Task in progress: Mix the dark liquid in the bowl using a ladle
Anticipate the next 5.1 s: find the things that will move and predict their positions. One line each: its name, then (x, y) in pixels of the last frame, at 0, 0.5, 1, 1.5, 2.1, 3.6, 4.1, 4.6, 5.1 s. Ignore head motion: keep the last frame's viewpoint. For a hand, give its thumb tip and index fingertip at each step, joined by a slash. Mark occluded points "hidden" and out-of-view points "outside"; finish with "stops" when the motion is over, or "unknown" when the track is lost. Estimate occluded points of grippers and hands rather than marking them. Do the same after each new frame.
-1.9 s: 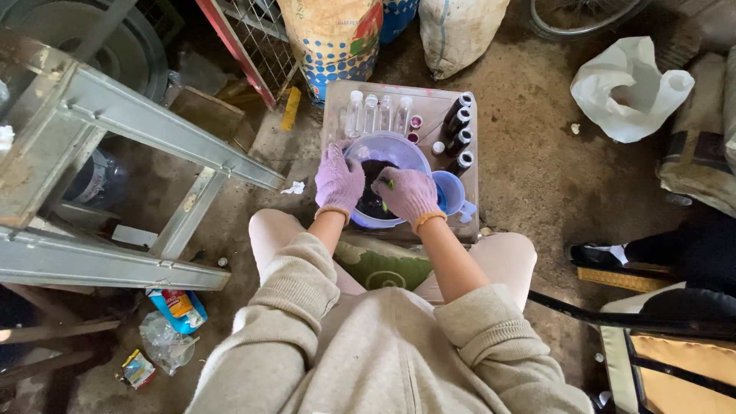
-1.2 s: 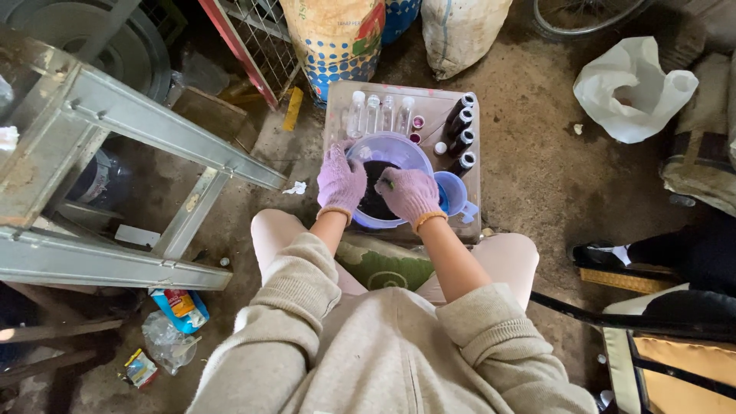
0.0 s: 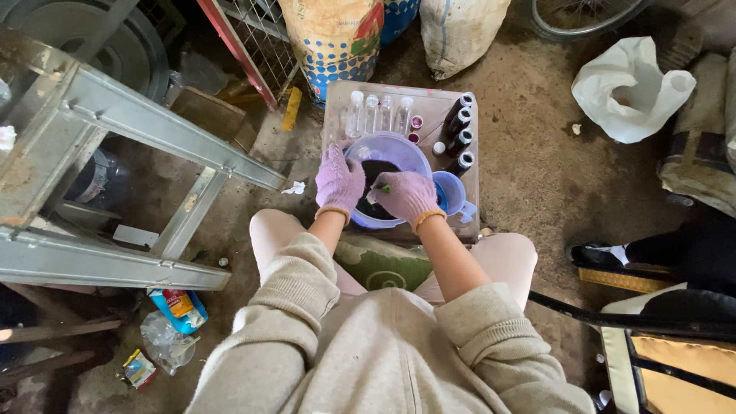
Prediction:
right hand: (374, 194)/(374, 187) (374, 198)/(374, 193) (369, 178)/(371, 170) (379, 188)/(381, 183) (374, 188)/(379, 186) (377, 180)/(382, 178) (376, 184)/(382, 181) (375, 177)/(378, 172) (379, 185)/(384, 181)

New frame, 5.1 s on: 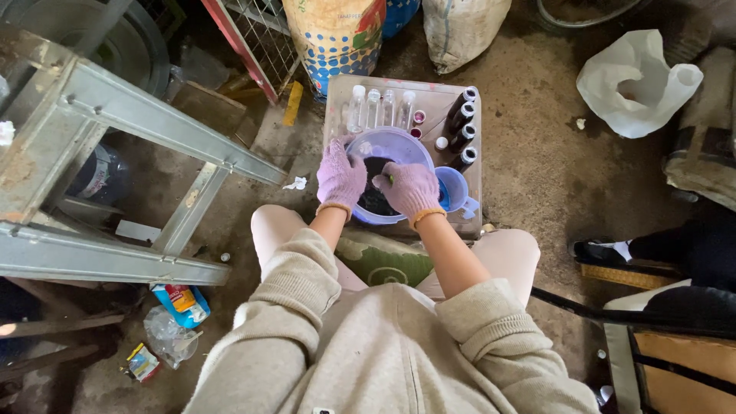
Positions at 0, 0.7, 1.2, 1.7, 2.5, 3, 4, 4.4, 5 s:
right hand: (380, 181)/(385, 177) (376, 199)/(376, 186) (379, 184)/(381, 179) (377, 185)/(379, 181) (381, 176)/(385, 173) (378, 183)/(379, 178) (379, 179)/(382, 174) (381, 181)/(384, 177) (376, 191)/(376, 183)

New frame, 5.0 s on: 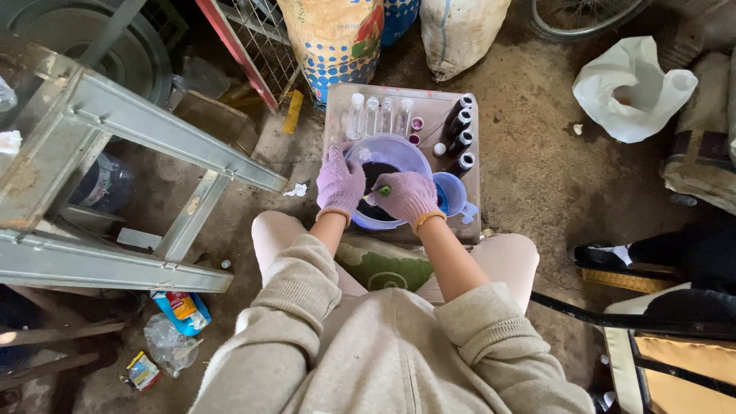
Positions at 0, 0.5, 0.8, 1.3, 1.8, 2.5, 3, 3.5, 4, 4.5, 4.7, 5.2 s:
green plastic ladle: (378, 193) (385, 190) (384, 189) (380, 185) (386, 185) (387, 184) (384, 194) (384, 185) (384, 191) (383, 184) (389, 182) (417, 181)
right hand: (374, 196)/(375, 189) (378, 190)/(377, 184) (376, 191)/(379, 187) (369, 178)/(375, 168) (378, 187)/(380, 180) (374, 182)/(384, 181) (374, 184)/(382, 183) (376, 174)/(383, 177) (374, 192)/(379, 188) (381, 165)/(379, 170) (388, 149)/(386, 158) (448, 133)/(442, 144)

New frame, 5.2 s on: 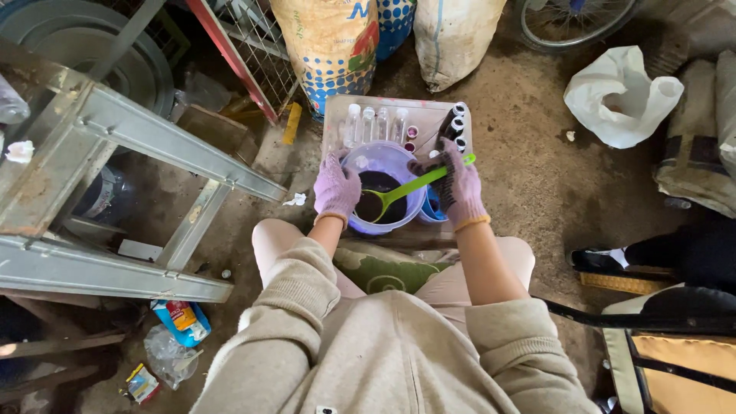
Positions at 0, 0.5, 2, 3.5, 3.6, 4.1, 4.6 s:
green plastic ladle: (412, 185) (468, 184) (481, 182) (381, 195) (384, 194) stops
right hand: (440, 139)/(435, 149) (512, 131)/(502, 154) (469, 170)/(475, 178) (368, 198)/(371, 195) (367, 195)/(371, 193) (371, 193)/(373, 188) (373, 185)/(373, 180)

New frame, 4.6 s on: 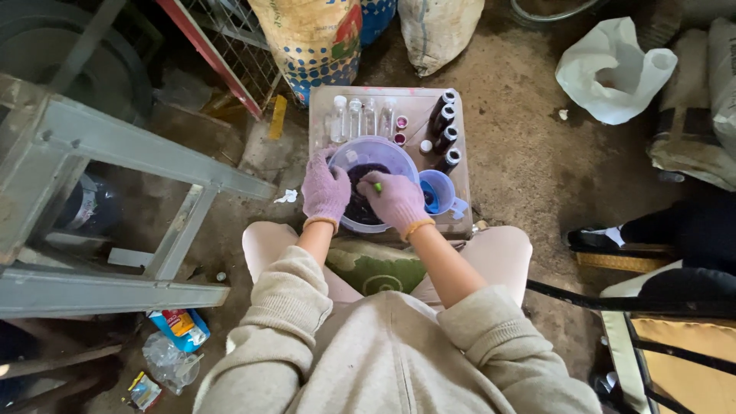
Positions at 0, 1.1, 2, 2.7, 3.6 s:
right hand: (362, 186)/(362, 180) (360, 195)/(361, 190) (363, 195)/(364, 190) (358, 204)/(366, 198) (357, 191)/(369, 202)

